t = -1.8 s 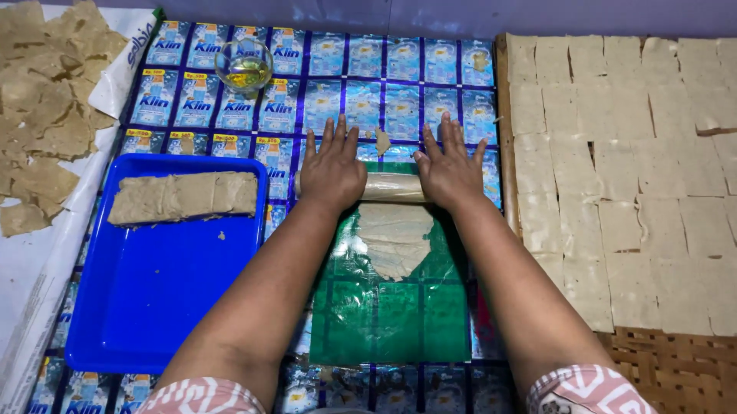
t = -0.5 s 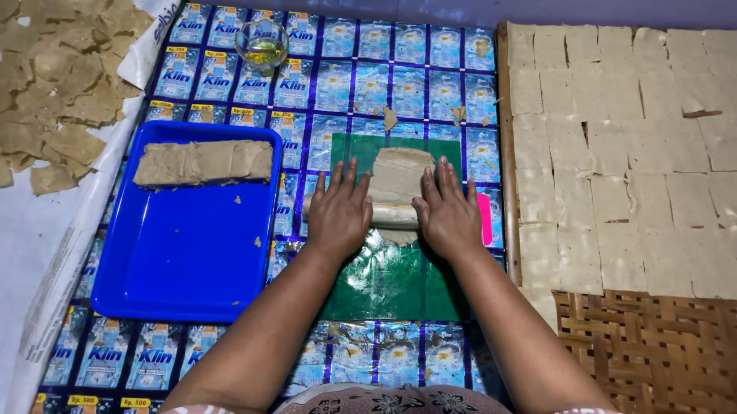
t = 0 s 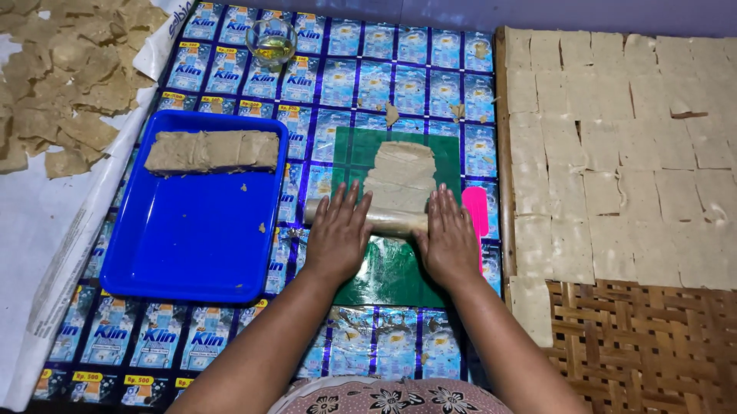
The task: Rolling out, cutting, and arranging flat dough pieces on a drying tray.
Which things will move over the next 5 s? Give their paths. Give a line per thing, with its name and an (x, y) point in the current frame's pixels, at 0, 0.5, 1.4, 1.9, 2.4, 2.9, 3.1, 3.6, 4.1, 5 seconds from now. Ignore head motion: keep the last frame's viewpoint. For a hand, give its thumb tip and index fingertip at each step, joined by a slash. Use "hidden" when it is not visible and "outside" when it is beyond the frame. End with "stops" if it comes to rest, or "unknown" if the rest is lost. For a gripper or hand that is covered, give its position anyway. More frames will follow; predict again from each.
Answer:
wooden rolling pin: (387, 221) (391, 241) (398, 190) (395, 171) (393, 205) (397, 210) (396, 222) (398, 221) (369, 208) (320, 182)
pink plastic spatula: (477, 224) (477, 224) (477, 224) (477, 224) (477, 224) (477, 224) (477, 224) (477, 224) (478, 223) (427, 264)
left hand: (368, 225)/(367, 191) (367, 258)/(364, 223) (378, 160)/(370, 135) (376, 132)/(360, 97) (369, 210)/(365, 180) (374, 207)/(369, 178) (372, 239)/(365, 204) (381, 227)/(367, 192) (354, 249)/(336, 221) (324, 231)/(315, 203)
right hand: (414, 227)/(435, 190) (420, 261)/(441, 222) (431, 164)/(448, 137) (428, 129)/(443, 101) (425, 208)/(441, 176) (428, 213)/(447, 179) (427, 246)/(446, 209) (424, 241)/(450, 206) (480, 249)/(497, 227) (423, 279)/(434, 278)

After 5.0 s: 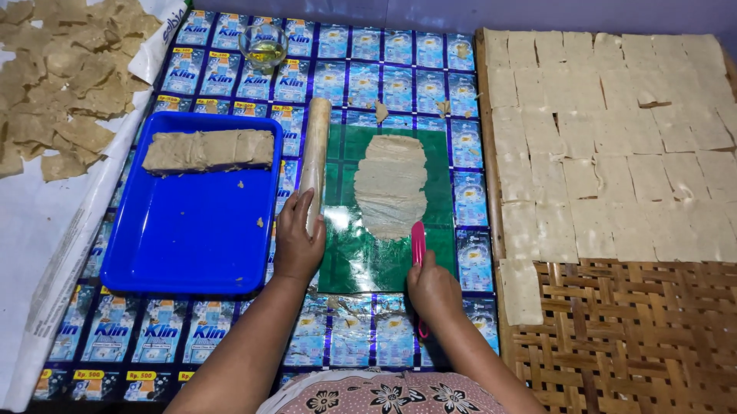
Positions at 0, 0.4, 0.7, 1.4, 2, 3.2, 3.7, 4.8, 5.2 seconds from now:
pink plastic spatula: (419, 253) (420, 241) (421, 224) (422, 180) (395, 247) (391, 207) (393, 175) (435, 164) (407, 162)
right hand: (416, 263)/(426, 263) (416, 253)/(425, 252) (417, 235)/(427, 234) (418, 189)/(427, 189) (391, 258)/(402, 253) (387, 218)/(397, 218) (394, 187)/(403, 185) (441, 165)/(442, 165) (412, 166)/(417, 165)

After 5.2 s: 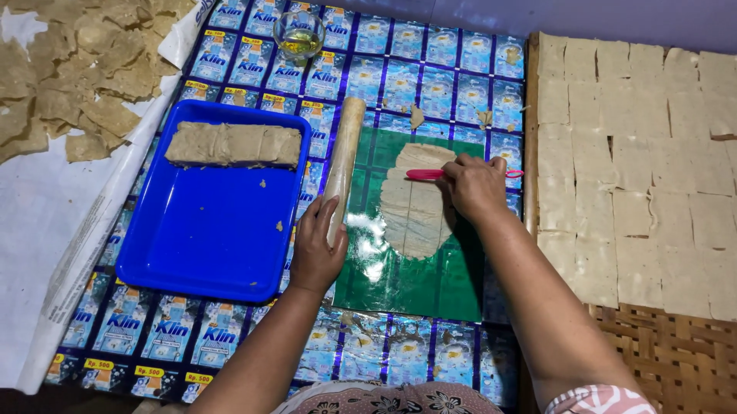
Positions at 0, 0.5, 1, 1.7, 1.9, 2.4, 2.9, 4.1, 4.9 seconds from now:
pink plastic spatula: (438, 175) (475, 241) (461, 241) (471, 264) (465, 260) (475, 174) (484, 234) (427, 250) (464, 171)
small dough scrap: hidden hidden hidden hidden hidden (453, 171) (476, 208) (377, 240) (374, 234)
left hand: (342, 228)/(335, 198) (342, 229)/(335, 198) (341, 229)/(334, 199) (341, 229)/(334, 200) (341, 229)/(334, 199) (341, 230)/(334, 200) (341, 229)/(334, 200) (364, 253)/(372, 237) (355, 248)/(369, 224)
right hand: (443, 181)/(449, 180) (483, 245)/(488, 242) (469, 246)/(472, 243) (483, 280)/(472, 255) (477, 277)/(467, 254) (489, 188)/(482, 178) (492, 240)/(499, 245) (451, 269)/(442, 257) (478, 180)/(476, 176)

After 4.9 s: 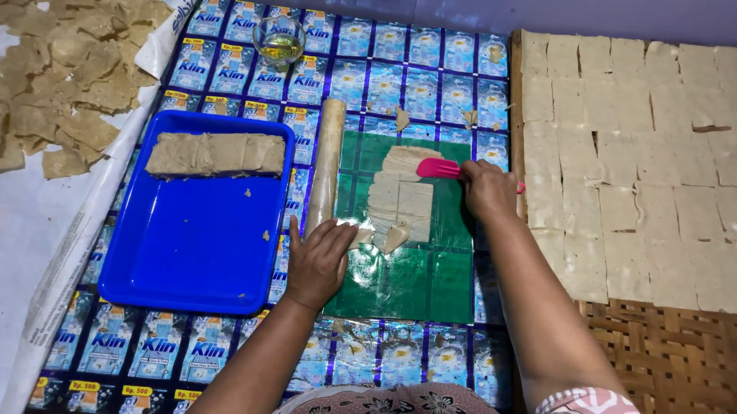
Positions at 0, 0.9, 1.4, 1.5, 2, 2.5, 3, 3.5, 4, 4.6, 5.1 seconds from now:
pink plastic spatula: (449, 170) (444, 197) (428, 215) (421, 228) (460, 230) (474, 246) stops
rectangular dough piece: (415, 212) (415, 212) (414, 227) (401, 218) (401, 228) (381, 274) (451, 302) (547, 290) (579, 311) (578, 316) (589, 325)
small dough scrap: (362, 237) (342, 221) stops
left hand: (344, 251)/(356, 227) (336, 235)/(329, 189) (378, 195)/(396, 198) (370, 195)/(393, 200) (359, 212)/(388, 217) (374, 264)/(375, 253) (432, 281)/(439, 273) (460, 282)/(465, 271) (467, 297)/(474, 283) (467, 299)/(473, 287) (432, 279)/(439, 265)
right hand: (464, 179)/(462, 175) (451, 203)/(459, 205) (440, 228)/(446, 225) (441, 243)/(437, 225) (465, 255)/(478, 228) (448, 271)/(449, 256) (511, 300)/(472, 297) (574, 293)/(558, 288) (591, 333)/(600, 323) (591, 346)/(595, 329) (578, 340)/(595, 324)

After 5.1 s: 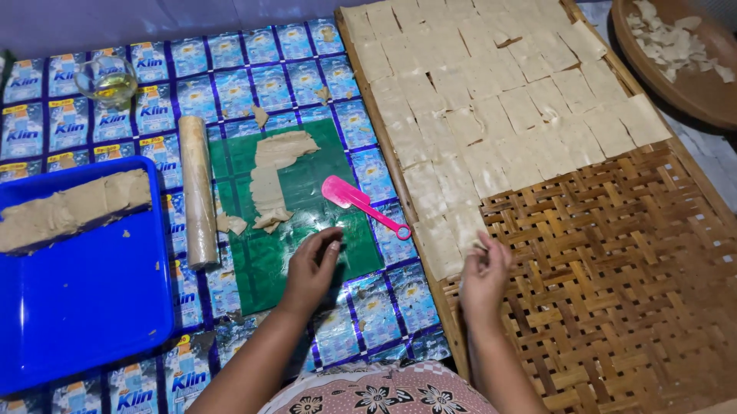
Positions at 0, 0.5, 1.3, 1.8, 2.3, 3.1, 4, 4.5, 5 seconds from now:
wooden rolling pin: (198, 192) (198, 192) (198, 192) (198, 192) (198, 192) (198, 192) (188, 178) (294, 178) (292, 161)
pink plastic spatula: (360, 204) (357, 204) (310, 187) (304, 211) (343, 155) (302, 136) (320, 234) (310, 255) (310, 255)
rolled dough sheet: (272, 167) (272, 167) (292, 162) (285, 150) (293, 153) (286, 146) (258, 154) stops
left hand: (334, 246)/(338, 232) (274, 271)/(263, 249) (277, 265)/(249, 234) (273, 261)/(233, 231) (250, 256)/(254, 214) (275, 180)/(284, 162) (207, 194)/(170, 158) (284, 190)/(296, 155) (252, 140)/(243, 145)
right hand: (471, 254)/(480, 236) (380, 227)/(366, 209) (320, 193)/(316, 185) (328, 239)/(319, 215) (360, 176)/(357, 162) (325, 141)/(317, 137) (355, 250)/(336, 231) (324, 152)/(329, 141) (309, 126)/(319, 130)

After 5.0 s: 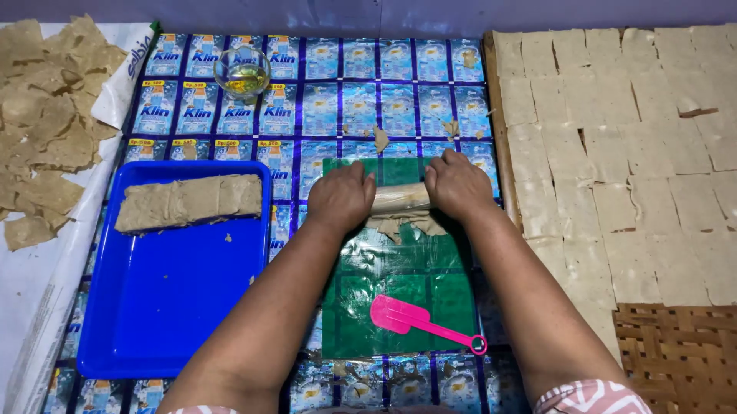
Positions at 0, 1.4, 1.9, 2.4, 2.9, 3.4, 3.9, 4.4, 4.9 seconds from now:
wooden rolling pin: (398, 197) (401, 224) (394, 210) (397, 217) (398, 245) (396, 218) (394, 233) (396, 272) (400, 264)
left hand: (372, 176)/(359, 177) (372, 223)/(362, 195) (365, 190)/(357, 166) (360, 194)/(350, 168) (364, 244)/(359, 215) (358, 192)/(352, 162) (362, 221)/(356, 193) (361, 296)/(355, 260) (368, 280)/(358, 245)
right hand: (429, 169)/(435, 172) (427, 227)/(451, 190) (421, 192)/(437, 159) (426, 179)/(438, 159) (431, 246)/(458, 212) (429, 191)/(440, 160) (425, 218)/(445, 187) (431, 297)/(452, 259) (429, 280)/(454, 242)

